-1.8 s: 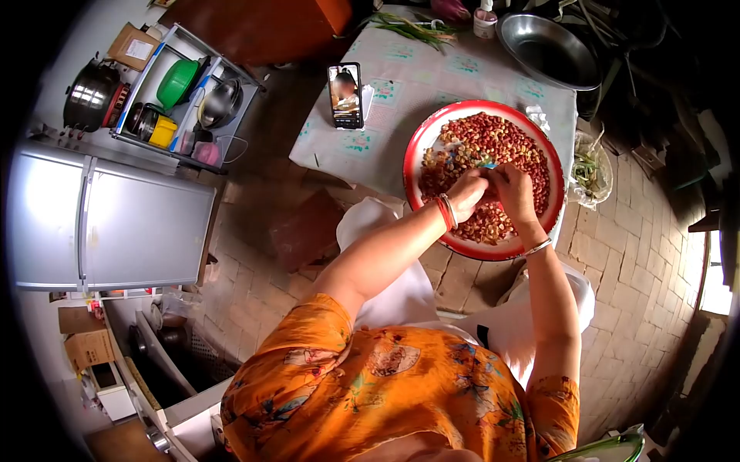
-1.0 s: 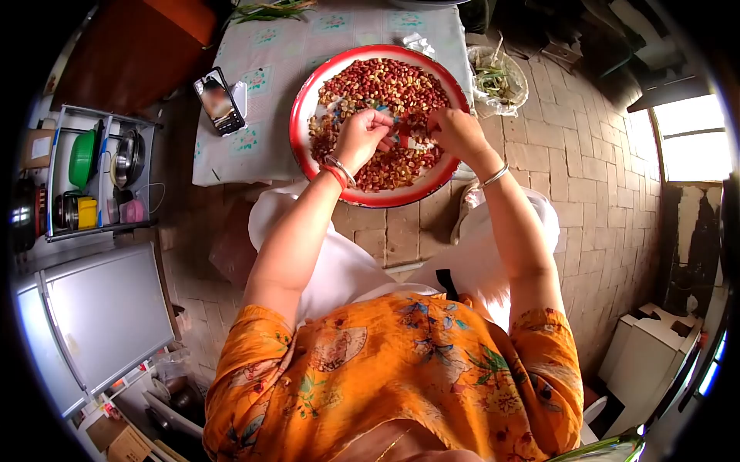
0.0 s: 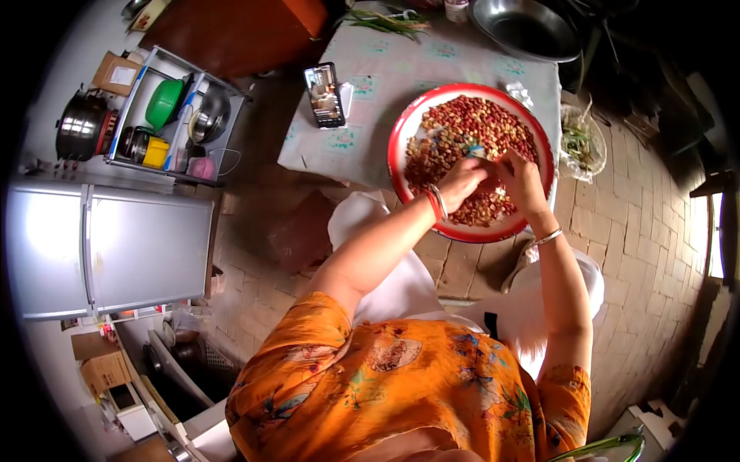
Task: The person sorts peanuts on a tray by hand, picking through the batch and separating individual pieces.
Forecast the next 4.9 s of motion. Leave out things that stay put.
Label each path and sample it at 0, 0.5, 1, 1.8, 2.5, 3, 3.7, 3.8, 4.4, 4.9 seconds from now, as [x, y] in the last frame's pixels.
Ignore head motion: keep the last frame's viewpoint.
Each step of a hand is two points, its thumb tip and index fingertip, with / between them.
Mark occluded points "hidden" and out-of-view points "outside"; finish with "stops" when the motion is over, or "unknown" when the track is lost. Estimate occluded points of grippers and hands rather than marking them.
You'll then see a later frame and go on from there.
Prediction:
handful of peanuts: [486, 172] [477, 170] [478, 166] [473, 174] [481, 168] [470, 168] stops
left hand: [487, 168]/[496, 167] [480, 157]/[492, 160] [481, 158]/[489, 158] [476, 174]/[478, 178] [489, 171]/[496, 174] [478, 161]/[491, 160] [479, 174]/[477, 173] [481, 177]/[477, 174] [483, 172]/[482, 168] [483, 163]/[491, 165]
right hand: [501, 163]/[505, 163] [488, 158]/[490, 157] [496, 158]/[497, 158] [533, 189]/[531, 185] [499, 176]/[500, 168] [485, 161]/[485, 159] [523, 170]/[519, 165] [525, 169]/[522, 163] [517, 171]/[518, 167] [498, 153]/[501, 153]

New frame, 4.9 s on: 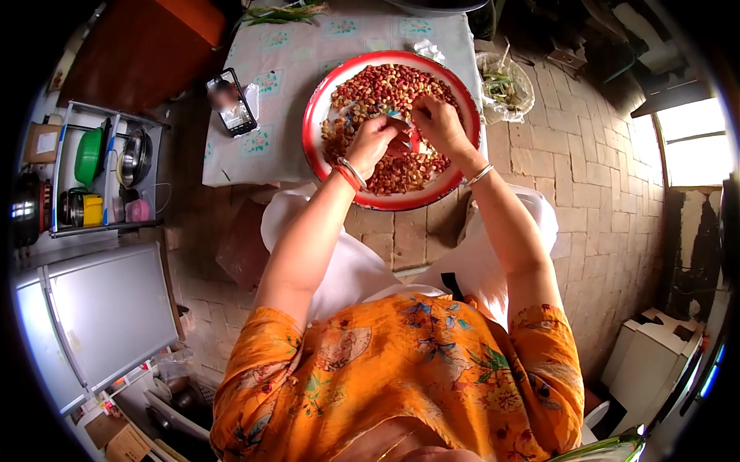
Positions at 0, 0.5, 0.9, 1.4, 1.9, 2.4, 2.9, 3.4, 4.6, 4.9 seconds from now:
left hand: [400, 126]/[410, 127] [395, 130]/[406, 128] [397, 130]/[410, 124] [401, 125]/[408, 119] [396, 116]/[397, 125] [391, 118]/[394, 124] [393, 119]/[399, 127] [394, 118]/[398, 125] [339, 96]/[349, 98] [321, 98]/[332, 100]
right hand: [414, 113]/[417, 112] [396, 121]/[399, 122] [426, 113]/[428, 118] [439, 132]/[437, 134] [426, 128]/[425, 128] [428, 125]/[426, 123] [423, 121]/[426, 119] [432, 104]/[433, 103] [428, 130]/[432, 126] [429, 121]/[431, 116]

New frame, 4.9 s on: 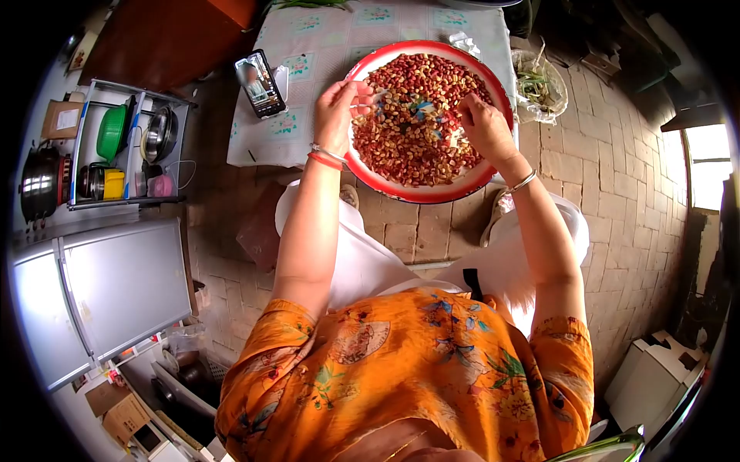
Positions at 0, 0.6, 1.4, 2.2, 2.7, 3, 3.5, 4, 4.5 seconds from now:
left hand: [353, 84]/[364, 86] [392, 117]/[395, 108] [397, 111]/[397, 109] [475, 162]/[476, 154] [455, 142]/[457, 137] [461, 132]/[466, 129] [441, 111]/[446, 108] [415, 106]/[434, 107] [413, 113]/[425, 113]
right hand: [463, 114]/[464, 110] [454, 116]/[448, 110] [480, 102]/[481, 100] [481, 140]/[481, 139] [475, 128]/[476, 121] [466, 118]/[463, 115] [447, 103]/[446, 102] [466, 103]/[458, 100] [468, 158]/[466, 154]

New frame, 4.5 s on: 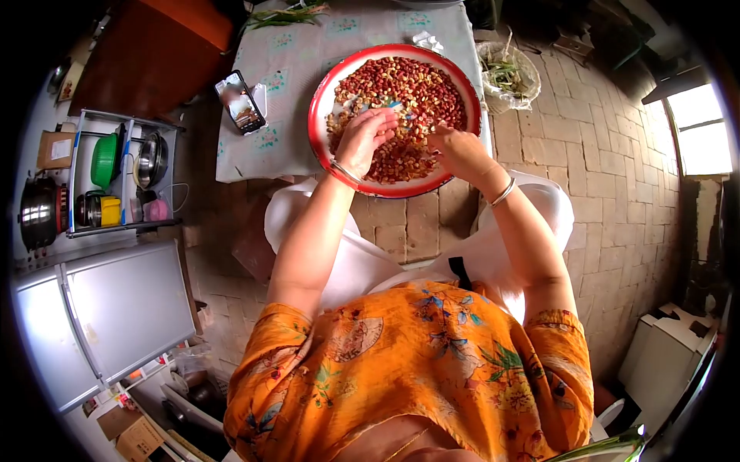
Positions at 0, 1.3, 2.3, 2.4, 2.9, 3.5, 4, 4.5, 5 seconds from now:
left hand: [380, 113]/[392, 112] [397, 118]/[410, 116] [388, 125]/[395, 108] [388, 125]/[394, 109] [392, 129]/[399, 122] [393, 130]/[404, 120] [393, 134]/[396, 128] [403, 127]/[405, 125] [408, 126]/[419, 116]
right hand: [439, 150]/[436, 146] [406, 113]/[411, 115] [416, 153]/[418, 145] [413, 146]/[417, 139] [403, 121]/[405, 118] [403, 119]/[404, 117] [441, 127]/[442, 124] [440, 135]/[441, 129] [412, 117]/[414, 115]

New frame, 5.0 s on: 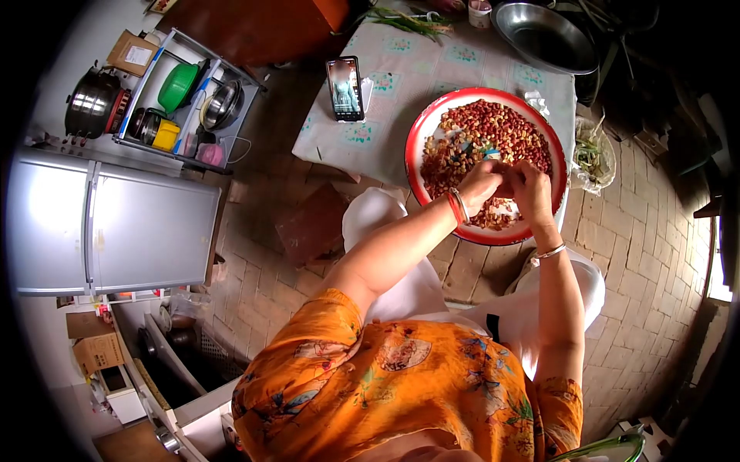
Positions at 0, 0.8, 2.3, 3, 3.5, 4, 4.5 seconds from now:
left hand: [506, 179]/[517, 174] [498, 189]/[500, 189] [498, 179]/[502, 175] [497, 181]/[495, 177] [496, 171]/[496, 170] [504, 188]/[514, 189] [496, 188]/[508, 183]
right hand: [511, 172]/[513, 171] [531, 214]/[534, 208] [530, 188]/[529, 183] [523, 208]/[527, 208] [526, 199]/[529, 196] [510, 180]/[512, 178] [502, 182]/[504, 181]

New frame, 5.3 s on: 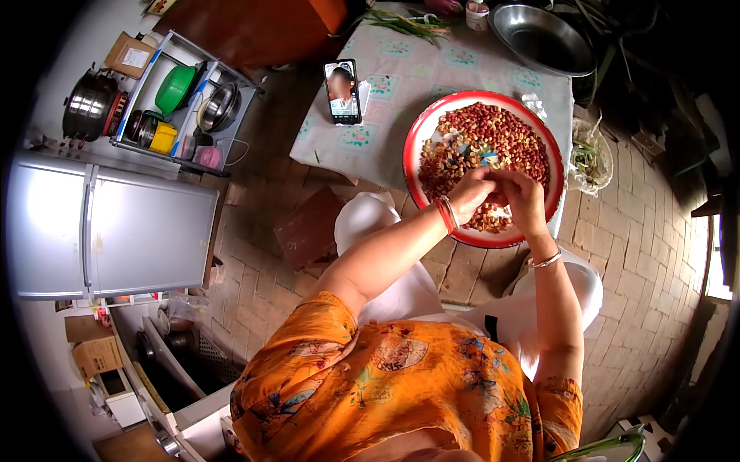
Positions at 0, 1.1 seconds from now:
left hand: [496, 185]/[507, 178] [483, 160]/[496, 163]
right hand: [505, 181]/[498, 173] [519, 189]/[510, 185]

